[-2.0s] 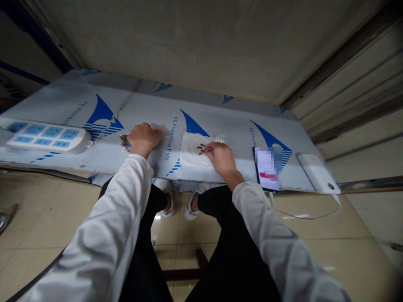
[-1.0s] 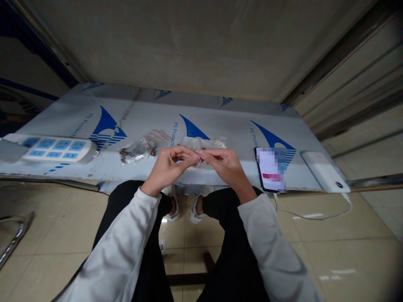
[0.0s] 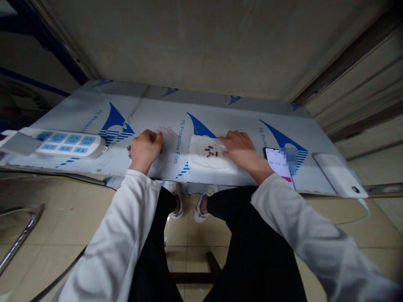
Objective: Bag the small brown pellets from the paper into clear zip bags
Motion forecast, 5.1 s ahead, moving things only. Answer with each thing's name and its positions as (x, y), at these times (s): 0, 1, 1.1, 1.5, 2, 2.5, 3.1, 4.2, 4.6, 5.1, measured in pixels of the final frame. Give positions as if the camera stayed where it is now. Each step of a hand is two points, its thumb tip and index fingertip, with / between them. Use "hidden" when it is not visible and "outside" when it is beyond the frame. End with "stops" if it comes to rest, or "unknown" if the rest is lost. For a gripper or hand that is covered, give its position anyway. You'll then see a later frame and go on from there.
small clear zip bag: (223, 146) (220, 143) (218, 144) (237, 131) (238, 137) hidden hidden hidden hidden hidden
small clear zip bag: hidden hidden hidden (148, 142) (204, 152) (216, 151) (218, 155) (212, 143) (238, 135) (245, 139)
right hand: (224, 148)/(219, 141) (224, 140)/(216, 141) (222, 144)/(213, 149) (232, 135)/(238, 122) (205, 144)/(201, 145) (221, 151)/(218, 137) (210, 152)/(214, 135) (215, 146)/(210, 144) (231, 141)/(241, 125) (209, 140)/(203, 138)

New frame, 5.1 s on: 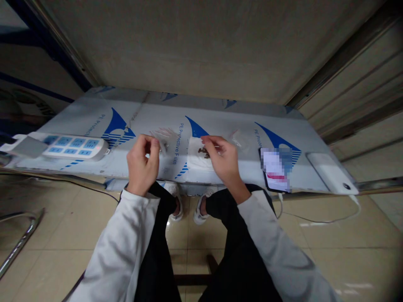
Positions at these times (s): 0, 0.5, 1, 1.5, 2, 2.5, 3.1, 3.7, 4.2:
small clear zip bag: (159, 148) (203, 166) (198, 162) (204, 157) (195, 166) (212, 149) (209, 146) (227, 133) (239, 141)
left hand: (157, 140)/(158, 146) (203, 160)/(201, 162) (203, 156)/(199, 158) (198, 160)/(192, 164) (192, 155)/(189, 166) (153, 137)/(163, 151) (154, 135)/(165, 151) (143, 134)/(158, 149) (133, 139)/(148, 149)
right hand: (206, 140)/(200, 139) (202, 162)/(200, 158) (201, 160)/(195, 153) (212, 155)/(210, 156) (185, 184)/(190, 151) (209, 156)/(207, 144) (210, 146)/(207, 147) (212, 126)/(216, 115) (166, 137)/(168, 137)

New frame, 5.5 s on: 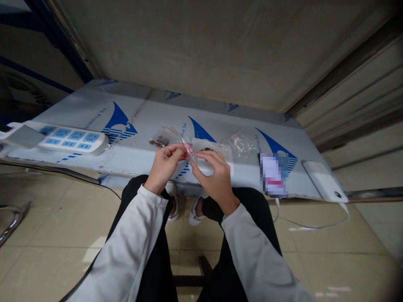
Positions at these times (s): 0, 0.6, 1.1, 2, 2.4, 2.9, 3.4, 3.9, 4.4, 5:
small clear zip bag: (191, 154) (208, 167) (204, 164) (204, 169) (214, 163) (222, 148) (214, 147) (234, 141) (218, 149) (240, 139)
left hand: (189, 148)/(191, 149) (213, 163)/(208, 163) (211, 161)/(205, 161) (202, 159)/(200, 167) (197, 148)/(203, 164) (185, 142)/(190, 156) (179, 141)/(185, 154) stops
right hand: (196, 161)/(194, 157) (210, 167)/(205, 169) (207, 164)/(206, 161) (197, 187)/(204, 153) (208, 169)/(217, 151) (212, 152)/(216, 137) (216, 149)/(211, 148) (235, 143)/(238, 130) (220, 155)/(213, 146) (233, 138)/(251, 127)

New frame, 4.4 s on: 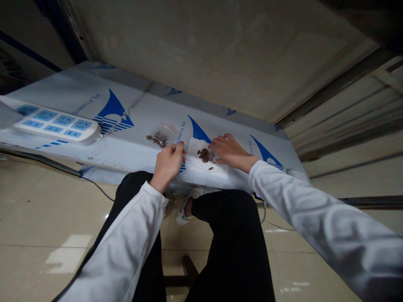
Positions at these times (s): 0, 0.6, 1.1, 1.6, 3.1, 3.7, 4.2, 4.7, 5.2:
small clear zip bag: (215, 151) (236, 143) (238, 148) (238, 148) (238, 148) (238, 148) (238, 148) (238, 148) hidden
small clear zip bag: hidden hidden (167, 132) (167, 129) (203, 162) (204, 167) (207, 166) (204, 166) (215, 152)
left hand: (184, 142)/(186, 155) (182, 140)/(186, 154) (181, 155)/(185, 162) (173, 139)/(174, 148) (205, 161)/(201, 159) (205, 161)/(201, 158) (204, 158)/(202, 158) (200, 164)/(197, 161) (190, 145)/(190, 155)
right hand: (218, 158)/(211, 148) (230, 142)/(248, 133) (170, 131)/(172, 128) (174, 126)/(175, 126) (214, 163)/(210, 166) (198, 183)/(207, 152) (195, 184)/(210, 155) (198, 174)/(205, 157) (217, 159)/(214, 148)

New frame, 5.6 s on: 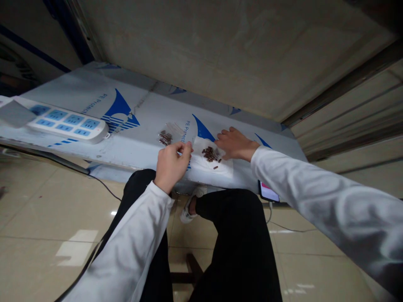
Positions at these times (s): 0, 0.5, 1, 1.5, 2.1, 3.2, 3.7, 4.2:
small clear zip bag: (219, 148) (244, 138) (241, 150) (241, 150) (241, 150) (241, 150) (241, 150) hidden
small clear zip bag: hidden hidden (172, 132) (174, 128) (202, 159) (211, 158) (217, 161) (219, 150)
left hand: (192, 144)/(192, 154) (189, 141)/(190, 152) (145, 131)/(162, 139) (150, 128)/(164, 139) (209, 155)/(206, 153) (204, 158)/(204, 158) (195, 141)/(199, 152) (184, 134)/(193, 146)
right hand: (225, 155)/(220, 146) (234, 128)/(245, 117) (179, 134)/(180, 134) (186, 125)/(183, 125) (209, 157)/(208, 153) (221, 163)/(215, 147) (219, 159)/(224, 144) (218, 157)/(216, 151)

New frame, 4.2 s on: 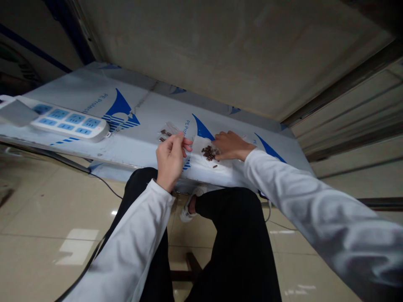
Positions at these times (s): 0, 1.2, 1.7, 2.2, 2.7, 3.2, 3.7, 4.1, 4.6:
small clear zip bag: (219, 149) (241, 146) (244, 149) stops
small clear zip bag: hidden hidden (169, 133) (183, 128) (211, 152) (212, 156) (206, 157) (207, 163) (206, 159)
left hand: (182, 132)/(191, 144) (158, 126)/(174, 137) (135, 132)/(154, 136) (179, 131)/(177, 137) (208, 149)/(203, 152) (215, 149)/(210, 153) (208, 154)/(208, 152) (208, 160)/(209, 161) (205, 152)/(206, 156)
right hand: (217, 156)/(215, 149) (229, 139)/(237, 128) (172, 134)/(174, 132) (182, 135)/(186, 136) (218, 156)/(221, 147) (217, 160)/(209, 153) (207, 162)/(207, 149) (211, 161)/(205, 159) (206, 160)/(203, 157)

